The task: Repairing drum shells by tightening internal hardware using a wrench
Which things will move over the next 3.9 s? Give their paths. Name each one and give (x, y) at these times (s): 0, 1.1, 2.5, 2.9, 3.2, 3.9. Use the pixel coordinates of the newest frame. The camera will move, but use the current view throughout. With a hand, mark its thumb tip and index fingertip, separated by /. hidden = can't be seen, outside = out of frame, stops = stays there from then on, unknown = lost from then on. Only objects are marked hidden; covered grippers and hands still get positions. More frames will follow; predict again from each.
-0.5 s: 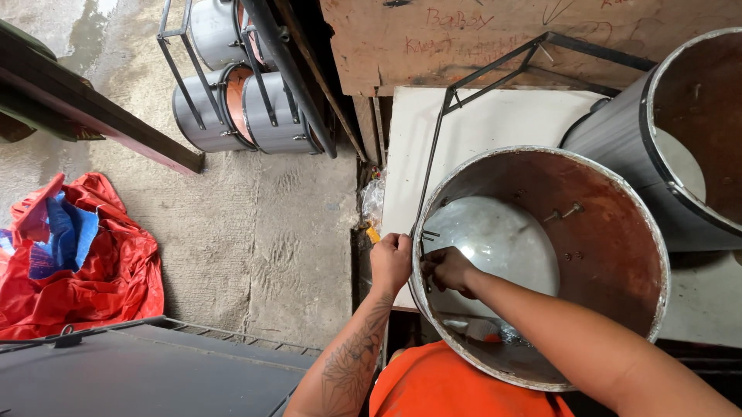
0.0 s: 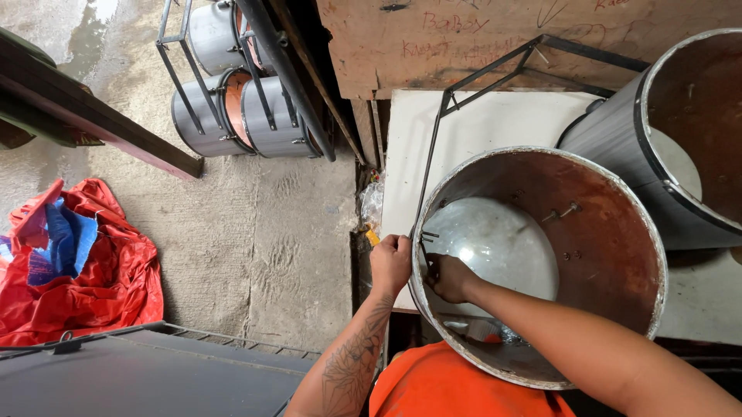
small metal wrench: (430, 272) (426, 265) (433, 244) (428, 239) (431, 235) (438, 236)
right hand: (429, 276)/(425, 258) (421, 269)/(417, 263) (435, 251)/(433, 244) (420, 262)/(425, 244) (426, 248)/(430, 232) (455, 247)/(459, 244)

